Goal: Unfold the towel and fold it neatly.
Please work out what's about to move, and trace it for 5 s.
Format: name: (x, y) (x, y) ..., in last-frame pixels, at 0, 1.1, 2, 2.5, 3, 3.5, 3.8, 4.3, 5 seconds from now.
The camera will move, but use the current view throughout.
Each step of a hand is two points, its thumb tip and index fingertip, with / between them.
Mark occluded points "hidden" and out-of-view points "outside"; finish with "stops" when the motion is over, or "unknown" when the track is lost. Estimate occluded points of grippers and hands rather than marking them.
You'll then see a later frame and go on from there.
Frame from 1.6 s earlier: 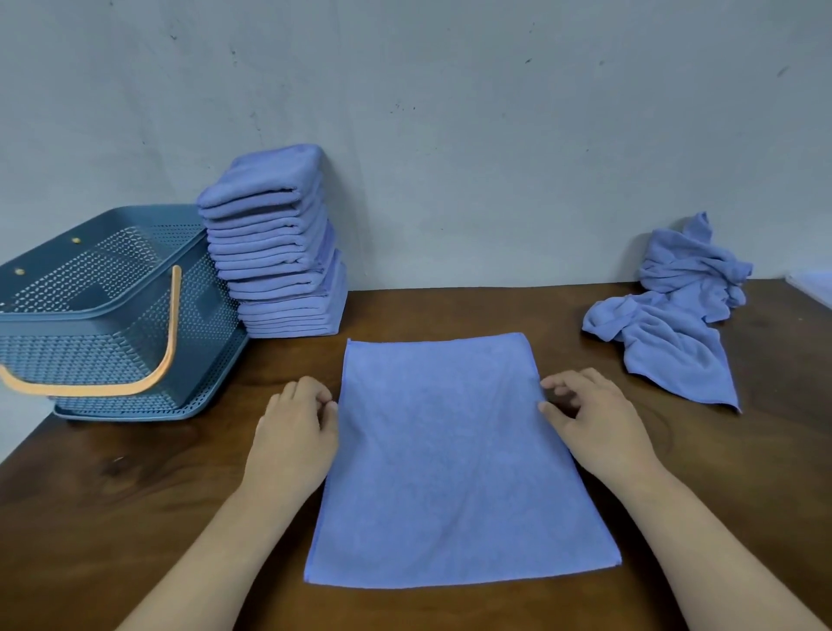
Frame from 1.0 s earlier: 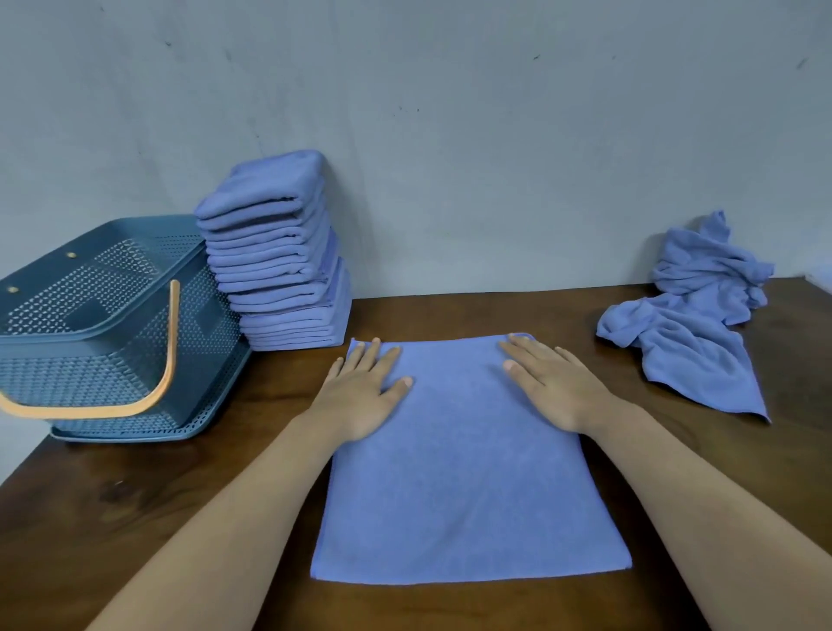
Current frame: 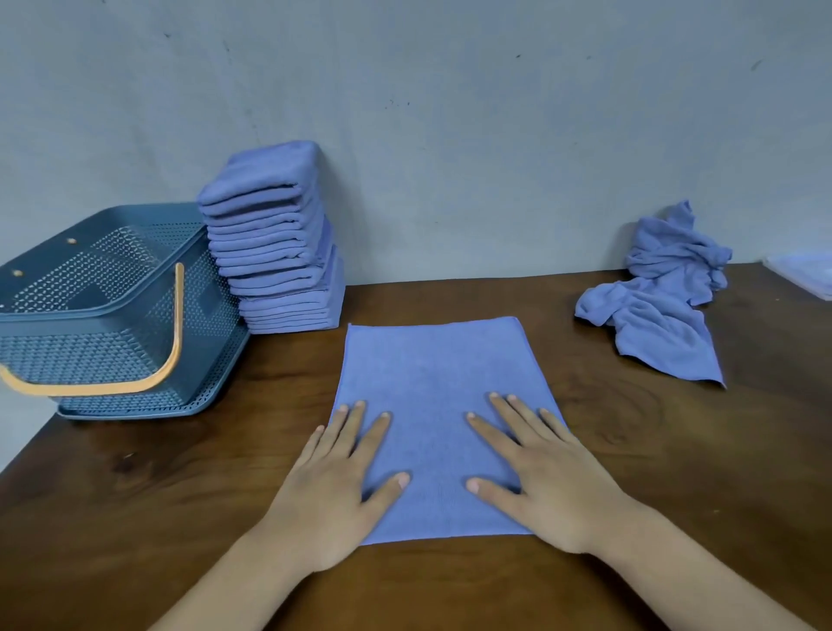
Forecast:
blue microfiber towel: (442, 427) (448, 433) (448, 420) (448, 422) (450, 420) (454, 402) (450, 370) (444, 378) (453, 408)
left hand: (404, 472)/(387, 407) (408, 368)/(399, 350) (450, 523)/(445, 527) (419, 530)/(418, 521) (340, 530)/(345, 522) (326, 430)/(332, 411) (343, 318)/(337, 313) (364, 352)/(351, 325) (348, 371)/(358, 366)
right hand: (474, 479)/(471, 406) (485, 362)/(483, 336) (470, 545)/(461, 515) (521, 524)/(505, 496) (587, 509)/(563, 491) (570, 398)/(553, 386) (534, 306)/(532, 302) (519, 346)/(519, 319) (553, 360)/(538, 356)

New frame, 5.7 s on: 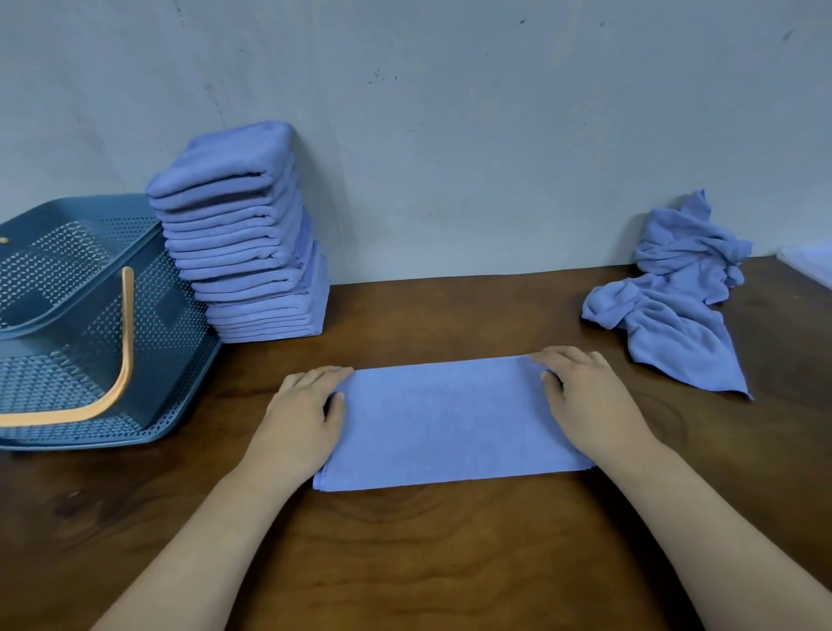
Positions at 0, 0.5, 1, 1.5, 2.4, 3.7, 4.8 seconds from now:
blue microfiber towel: (449, 422) (446, 415) (446, 420) (463, 417) (462, 421) (469, 420) (401, 438)
left hand: (337, 391)/(349, 364) (424, 434)/(411, 382) (356, 418)/(339, 376) (456, 394)/(455, 362) (458, 421)/(453, 372) (458, 469)/(455, 382) (313, 402)/(332, 372)
right hand: (554, 379)/(532, 361) (431, 413)/(420, 378) (512, 404)/(516, 354) (528, 374)/(519, 349) (519, 379)/(537, 369) (554, 413)/(541, 362) (409, 431)/(389, 395)

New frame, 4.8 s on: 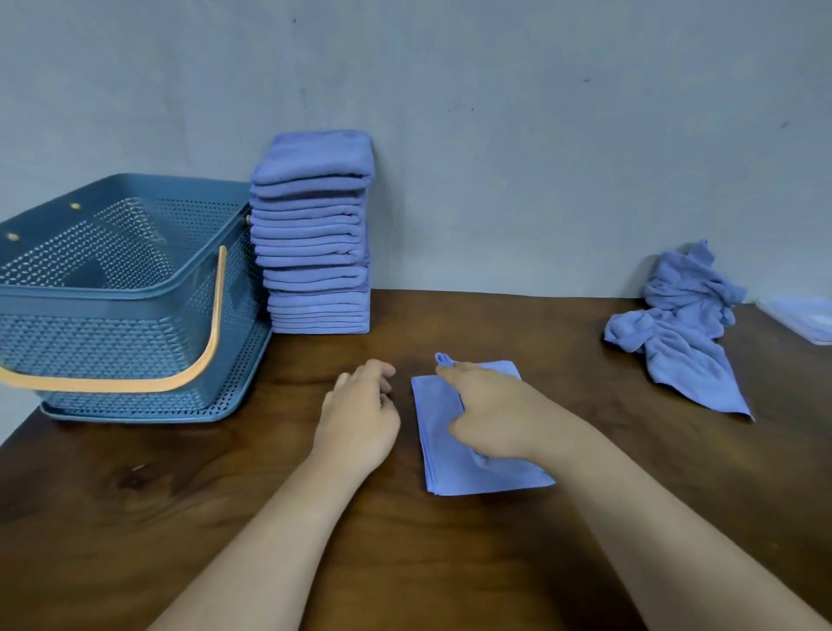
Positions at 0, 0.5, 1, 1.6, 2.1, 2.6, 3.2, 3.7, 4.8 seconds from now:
blue microfiber towel: (471, 432) (471, 428) (475, 431) (469, 434) (473, 433) (474, 434) (482, 422) (479, 404) (321, 129)
left hand: (377, 394)/(394, 368) (376, 399)/(395, 365) (400, 387)/(423, 373) (459, 425)/(442, 376) (481, 471)/(441, 375) (465, 403)/(422, 417) (467, 394)/(451, 401) (451, 381)/(448, 342) (276, 117)/(273, 91)
right hand: (484, 424)/(453, 392) (432, 407)/(408, 368) (461, 425)/(453, 382) (459, 448)/(450, 386) (494, 435)/(490, 374) (502, 397)/(516, 407) (516, 386)/(530, 388) (520, 387)/(520, 345) (355, 113)/(345, 99)

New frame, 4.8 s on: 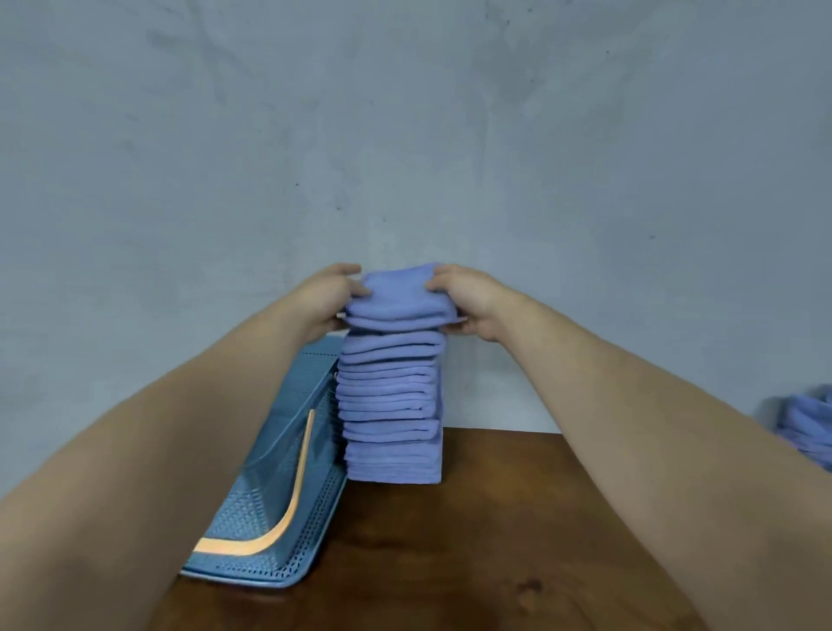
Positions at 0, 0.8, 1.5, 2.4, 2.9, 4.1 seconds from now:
blue microfiber towel: (400, 297) (413, 304) (397, 313) stops
blue microfiber towel: outside outside outside (730, 535) (649, 531) outside
left hand: (364, 296)/(363, 273) (390, 304)/(396, 287) (617, 558)/(624, 539) (608, 548)/(621, 539) outside/(647, 568) (602, 628)/(563, 629)
right hand: (428, 292)/(420, 282) (477, 295)/(476, 278) (762, 550)/(775, 509) (724, 575)/(720, 532) (745, 572)/(721, 523) (757, 549)/(735, 540)

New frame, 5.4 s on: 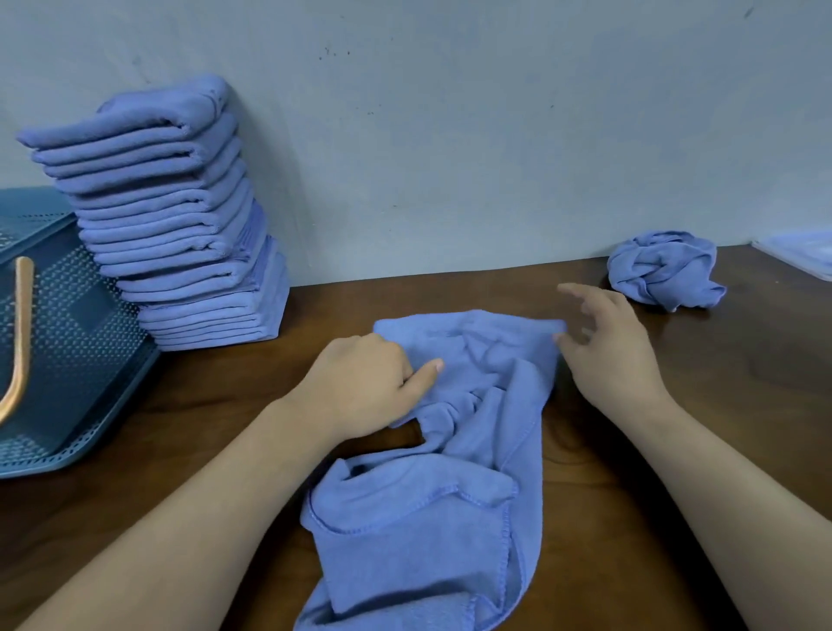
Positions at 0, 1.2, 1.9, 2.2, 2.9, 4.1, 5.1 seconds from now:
blue microfiber towel: (439, 475) (446, 450) (451, 447) (451, 450) (447, 429) (397, 485) (412, 534)
left hand: (433, 356)/(377, 398) (400, 357)/(387, 329) (339, 400)/(359, 376) (350, 378)/(353, 365) (338, 350)/(341, 341) (316, 448)/(340, 458) (222, 551)/(241, 536)
right hand: (565, 338)/(557, 291) (525, 358)/(514, 341) (495, 409)/(480, 366) (509, 354)/(508, 355) (520, 321)/(511, 312) (432, 483)/(377, 465) (643, 549)/(637, 583)

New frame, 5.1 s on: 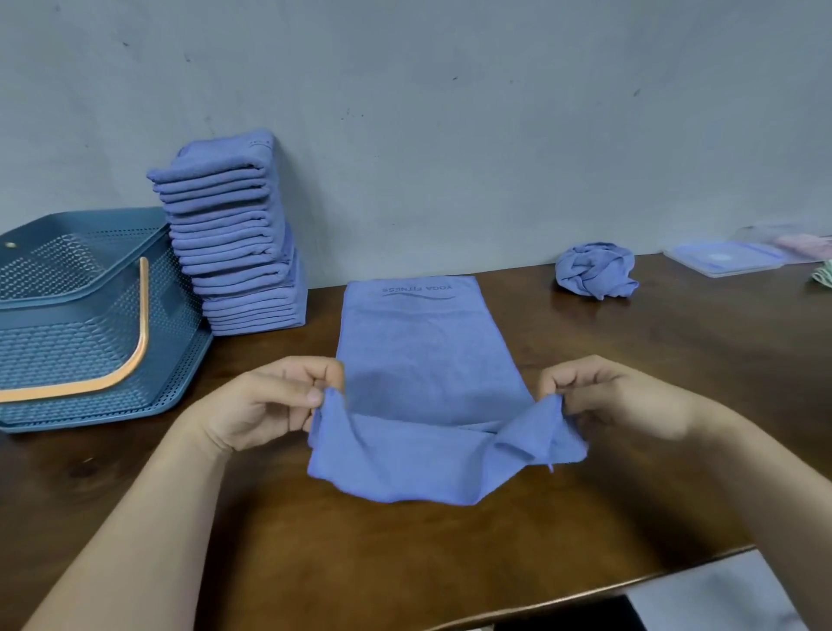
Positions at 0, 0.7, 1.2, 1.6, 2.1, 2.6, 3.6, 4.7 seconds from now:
blue microfiber towel: (432, 403) (438, 429) (444, 424) (445, 424) (454, 432) (443, 394) (443, 406) (437, 418)
left hand: (334, 400)/(332, 409) (358, 419)/(372, 409) (395, 400)/(381, 364) (356, 426)/(380, 412) (369, 554)/(393, 530) (350, 406)/(337, 448) (411, 425)/(401, 386) (355, 324)/(343, 302)
right hand: (561, 411)/(557, 425) (509, 410)/(490, 406) (480, 354)/(479, 325) (500, 367)/(491, 348) (546, 545)/(529, 520) (516, 403)/(515, 410) (485, 414)/(468, 375) (473, 305)/(468, 292)

